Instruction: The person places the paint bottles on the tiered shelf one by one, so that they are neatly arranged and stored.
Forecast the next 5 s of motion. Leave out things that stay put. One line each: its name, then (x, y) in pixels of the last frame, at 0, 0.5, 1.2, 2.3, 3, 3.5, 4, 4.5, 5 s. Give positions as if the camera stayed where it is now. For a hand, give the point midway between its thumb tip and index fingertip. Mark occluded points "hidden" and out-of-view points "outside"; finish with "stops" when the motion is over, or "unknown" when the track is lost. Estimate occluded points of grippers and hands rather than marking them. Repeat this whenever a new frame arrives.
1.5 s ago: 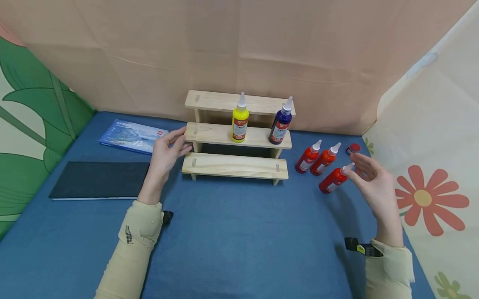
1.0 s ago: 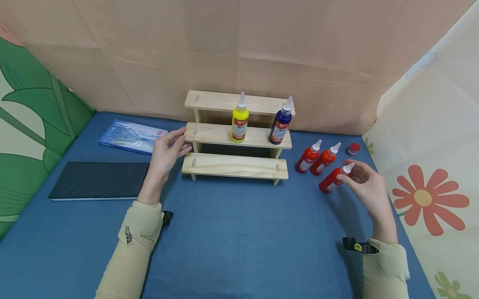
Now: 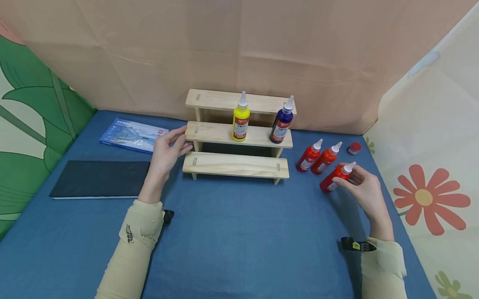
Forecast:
red paint bottle: (335, 179) (335, 178) (334, 177) (326, 175) (320, 173) (314, 170) (307, 165) (300, 161) (294, 160)
right hand: (334, 169) (333, 169) (334, 167) (326, 164) (319, 163) (313, 160) (304, 154) (297, 151) (290, 150)

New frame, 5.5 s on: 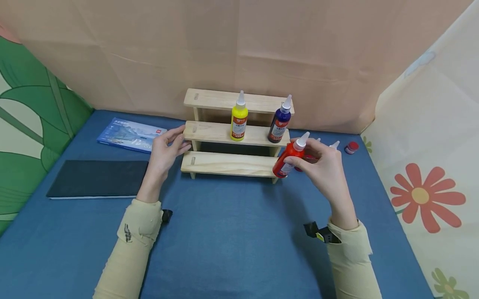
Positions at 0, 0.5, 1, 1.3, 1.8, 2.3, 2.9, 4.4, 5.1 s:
red paint bottle: (289, 158) (287, 156) (284, 153) (281, 151) (272, 145) (264, 140) (254, 137) (224, 122) (211, 120)
right hand: (286, 149) (285, 146) (282, 143) (279, 141) (269, 136) (261, 131) (250, 127) (217, 112) (201, 110)

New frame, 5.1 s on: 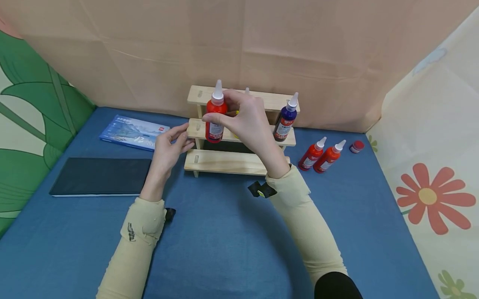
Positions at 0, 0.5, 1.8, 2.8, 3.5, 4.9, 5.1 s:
red paint bottle: (216, 118) (211, 115) (206, 114) stops
right hand: (206, 108) (202, 106) (194, 104) (193, 105) (194, 105) (263, 131) (283, 132)

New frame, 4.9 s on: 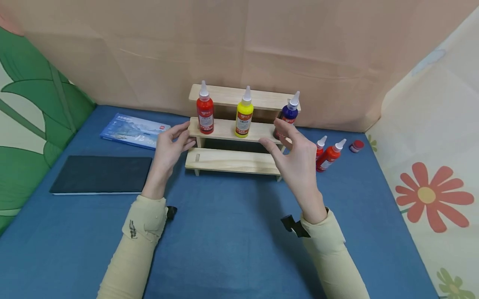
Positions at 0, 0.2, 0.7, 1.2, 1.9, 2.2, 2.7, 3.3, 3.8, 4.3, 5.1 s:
orange paint bottle: (329, 157) (329, 157) (329, 157) (329, 157) (329, 157) (329, 157) (331, 157) (332, 156) (335, 156) (343, 152) (348, 151)
right hand: (265, 130) (285, 130) (322, 129) (342, 131) (341, 140) (335, 143) (328, 146) (326, 149) (329, 146) (339, 142) (343, 137)

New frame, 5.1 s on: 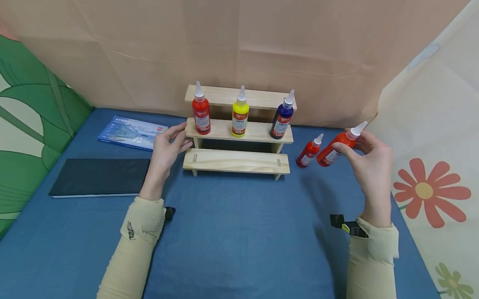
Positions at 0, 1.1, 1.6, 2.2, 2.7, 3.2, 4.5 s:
orange paint bottle: (337, 148) (311, 146) (296, 145) (286, 148) (280, 150) stops
right hand: (338, 134) (308, 133) (294, 136) (282, 139) (275, 142) (275, 143) (318, 136)

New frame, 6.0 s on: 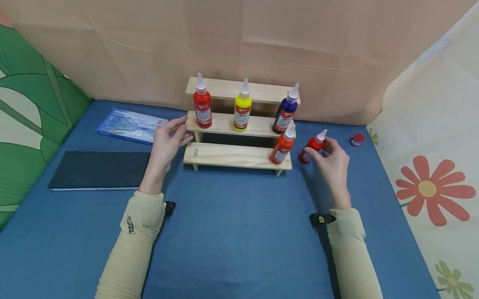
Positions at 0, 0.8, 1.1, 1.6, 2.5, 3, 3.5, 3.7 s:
red paint bottle: (311, 149) (312, 149) (313, 149) (315, 147) (321, 148) (321, 151) (319, 154) (315, 154)

